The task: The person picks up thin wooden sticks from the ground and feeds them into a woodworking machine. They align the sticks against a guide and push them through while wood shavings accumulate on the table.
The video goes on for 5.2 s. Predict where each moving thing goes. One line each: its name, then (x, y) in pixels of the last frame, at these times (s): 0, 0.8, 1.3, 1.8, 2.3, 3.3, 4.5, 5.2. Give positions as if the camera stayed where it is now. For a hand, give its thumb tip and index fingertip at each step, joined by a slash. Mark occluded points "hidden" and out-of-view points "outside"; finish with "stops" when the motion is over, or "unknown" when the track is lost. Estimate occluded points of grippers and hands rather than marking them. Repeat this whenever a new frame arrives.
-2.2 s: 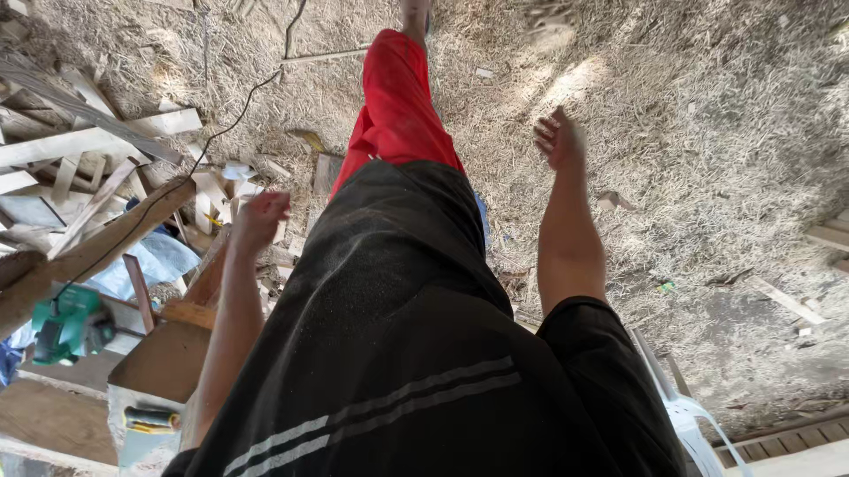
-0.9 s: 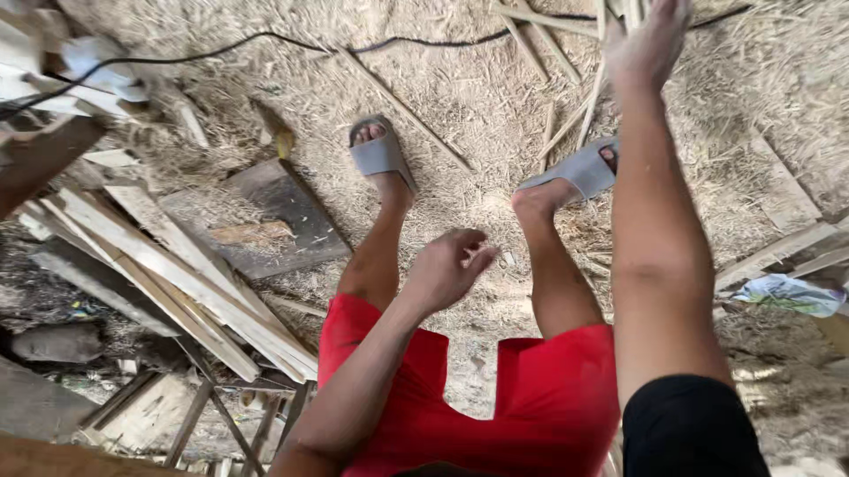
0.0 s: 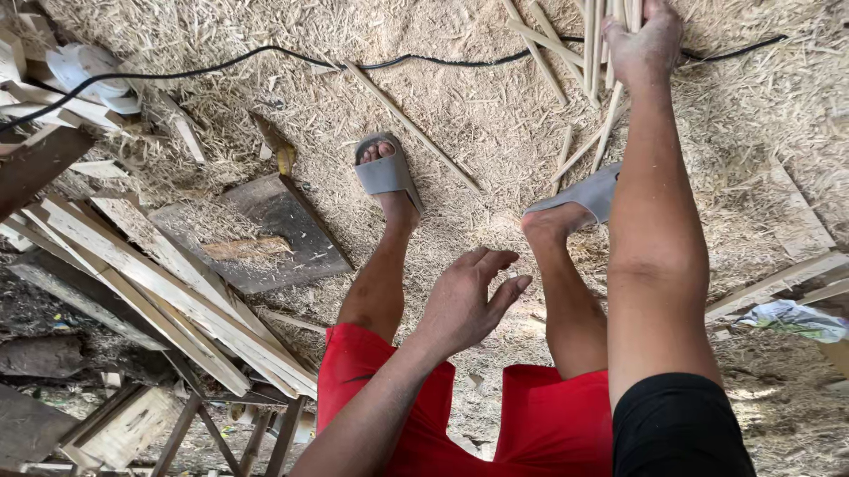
bundle of thin wooden sticks: (629, 24) (444, 227) (450, 233) outside hidden hidden hidden hidden
left hand: (527, 282)/(515, 260) (467, 219)/(479, 225) (481, 227)/(489, 194) unknown
right hand: (609, 23)/(635, 0) (541, 175)/(527, 179) (628, 82)/(632, 78) outside unknown

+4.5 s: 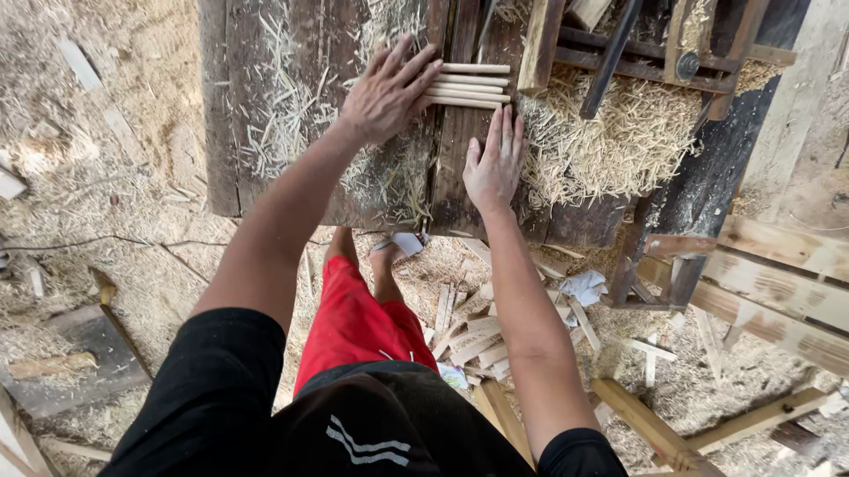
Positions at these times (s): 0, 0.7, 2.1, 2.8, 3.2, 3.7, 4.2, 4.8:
bundle of thin wooden sticks: (448, 83) (461, 69) (465, 64) (467, 57) (470, 47) (471, 33) (468, 30) (439, 155)
left hand: (428, 102)/(435, 60) (440, 80)/(452, 47) (446, 80)/(446, 47) (448, 71)/(447, 39) (450, 61)/(449, 29) (451, 48)/(451, 14) (454, 48)/(451, 17) (435, 169)/(442, 145)
right hand: (473, 140)/(502, 108) (477, 148)/(502, 112) (491, 147)/(505, 114) (497, 81)/(505, 40) (498, 72)/(506, 31) (499, 59)/(509, 17) (501, 58)/(508, 23) (461, 180)/(474, 159)

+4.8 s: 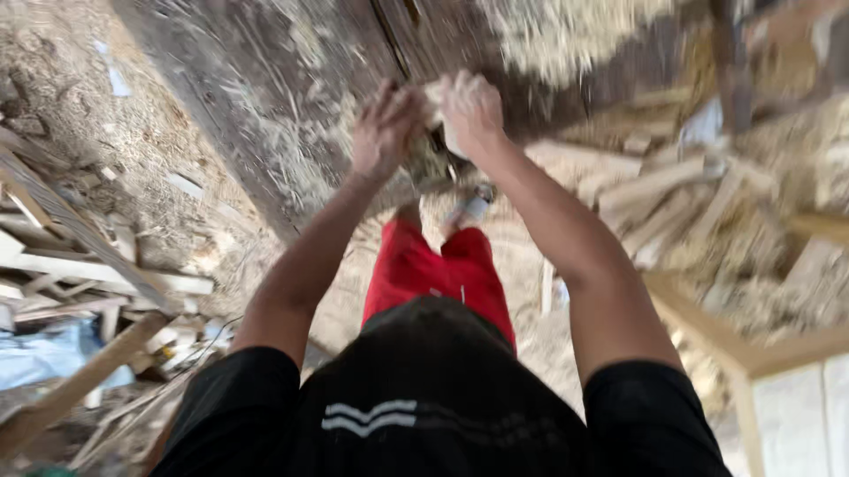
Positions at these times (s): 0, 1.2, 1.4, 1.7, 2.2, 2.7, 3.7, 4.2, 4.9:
bundle of thin wooden sticks: (422, 103) (417, 100) (425, 87) (417, 66) (401, 59) outside outside outside outside
left hand: (424, 120)/(419, 92) (408, 101)/(406, 75) (415, 105)/(416, 84) (421, 86)/(410, 56) (396, 89)/(387, 55) (398, 19)/outside (398, 6)/outside outside outside
right hand: (458, 112)/(459, 84) (529, 345)/(550, 343) (524, 258)/(544, 243) (440, 128)/(449, 80) (425, 84)/(419, 32) (476, 80)/(487, 30) outside outside outside

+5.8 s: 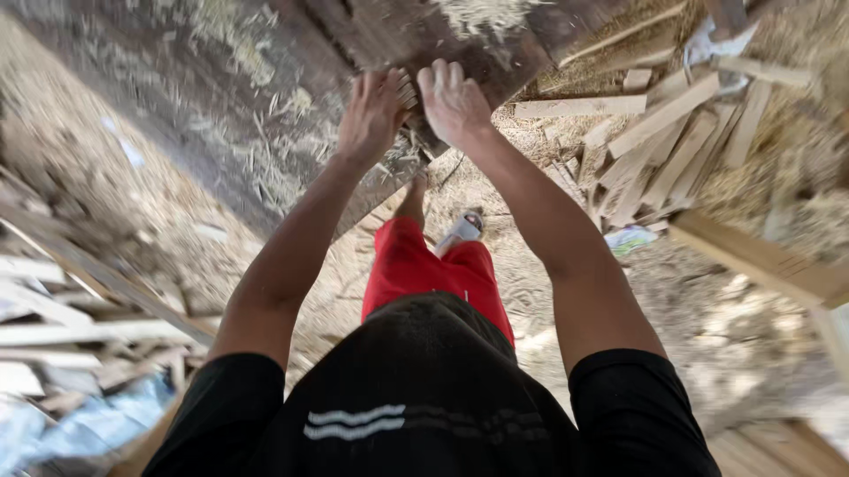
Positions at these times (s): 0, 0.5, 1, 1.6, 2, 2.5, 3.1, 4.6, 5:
bundle of thin wooden sticks: (398, 90) (395, 85) (385, 166) hidden hidden hidden hidden hidden hidden
bundle of thin wooden sticks: hidden hidden hidden hidden hidden (348, 269) (375, 246) outside outside
left hand: (406, 111)/(403, 84) (390, 97)/(391, 72) (387, 182)/(390, 158) (343, 339)/(337, 331) (255, 331)/(257, 336) (381, 322)/(382, 315) (390, 313)/(385, 305) outside outside
right hand: (438, 91)/(436, 74) (513, 216)/(513, 201) (574, 360)/(571, 367) (480, 343)/(481, 343) (468, 362)/(475, 362) (424, 275)/(430, 272) (404, 229)/(404, 226) (307, 459)/(287, 469) outside

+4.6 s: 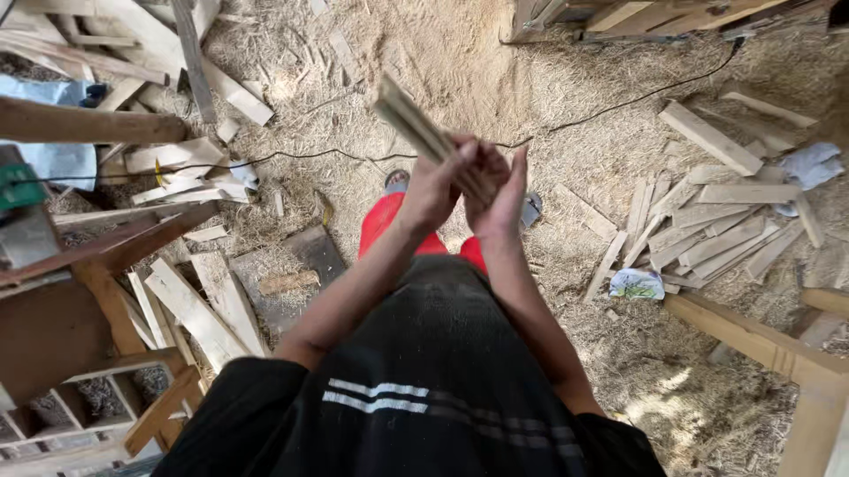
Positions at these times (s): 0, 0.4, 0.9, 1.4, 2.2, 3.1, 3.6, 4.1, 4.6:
bundle of thin wooden sticks: (435, 140) (473, 133) (694, 105) outside outside outside outside outside outside
left hand: (470, 149)/(477, 145) (500, 137)/(514, 129) (735, 89)/(730, 65) (848, 77)/(835, 62) outside outside outside outside outside
right hand: (529, 148)/(485, 148) (476, 175)/(467, 175) (715, 155)/(672, 162) (816, 143)/(784, 137) outside outside outside outside outside

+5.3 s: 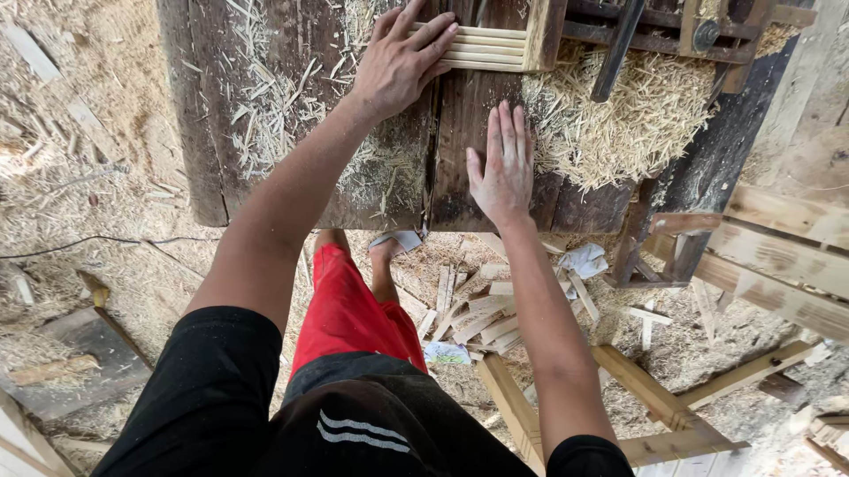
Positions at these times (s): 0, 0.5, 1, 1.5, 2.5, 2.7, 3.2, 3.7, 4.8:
bundle of thin wooden sticks: (467, 48) (472, 47) (468, 38) (470, 25) (447, 115) (452, 158) (449, 172) (434, 157) (470, 77)
bunch of short stick offcuts: hidden hidden hidden hidden (480, 123) (476, 166) (480, 233) (366, 432) hidden
left hand: (447, 65)/(452, 26) (451, 65)/(454, 22) (451, 56)/(454, 16) (451, 42)/(454, 3) (444, 131)/(450, 98) (436, 176)/(446, 149) (438, 185)/(445, 165) (423, 169)/(429, 140) (465, 100)/(471, 60)
right hand: (470, 148)/(499, 107) (505, 82)/(523, 45) (500, 65)/(514, 24) (503, 50)/(512, 3) (496, 134)/(495, 107) (481, 171)/(482, 157) (465, 238)/(480, 232) (365, 419)/(363, 421) (454, 192)/(482, 167)

